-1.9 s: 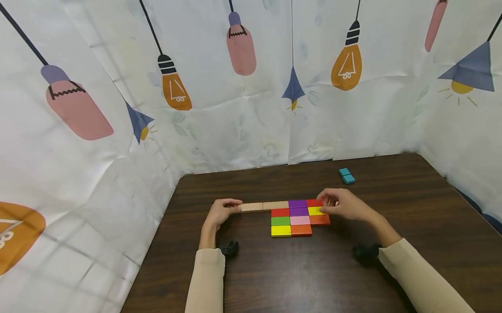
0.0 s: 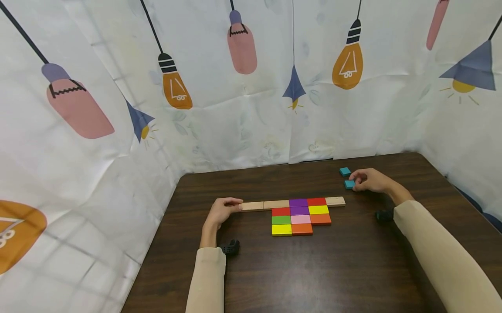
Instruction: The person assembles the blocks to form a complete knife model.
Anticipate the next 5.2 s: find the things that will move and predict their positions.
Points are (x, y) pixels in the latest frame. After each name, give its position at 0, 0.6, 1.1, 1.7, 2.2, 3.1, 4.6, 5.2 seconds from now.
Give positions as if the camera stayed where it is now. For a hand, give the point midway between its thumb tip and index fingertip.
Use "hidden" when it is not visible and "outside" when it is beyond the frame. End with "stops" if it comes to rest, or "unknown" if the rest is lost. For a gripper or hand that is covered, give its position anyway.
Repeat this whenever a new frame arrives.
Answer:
small teal square block: (350, 184) (350, 187) (353, 191) (346, 205) (339, 209) (334, 210) stops
right hand: (346, 185) (346, 188) (350, 194) (344, 209) (337, 212) (332, 212) (340, 185) (343, 173)

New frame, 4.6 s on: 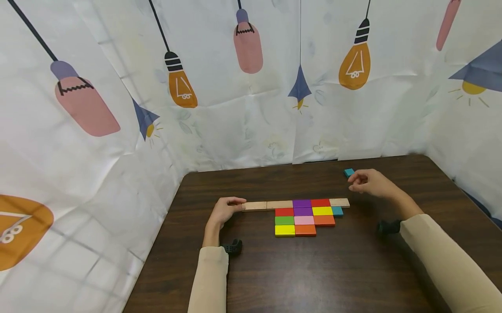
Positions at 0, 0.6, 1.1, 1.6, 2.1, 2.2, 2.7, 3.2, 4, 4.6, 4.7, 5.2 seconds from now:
small teal square block: (349, 172) (349, 172) (349, 173) (348, 175) (352, 178) (353, 181) (353, 201) (347, 218) (334, 230) (328, 231) stops
right hand: (345, 187) (348, 174) (346, 173) (345, 175) (350, 180) (350, 182) (352, 204) (346, 221) (332, 233) (326, 235) stops

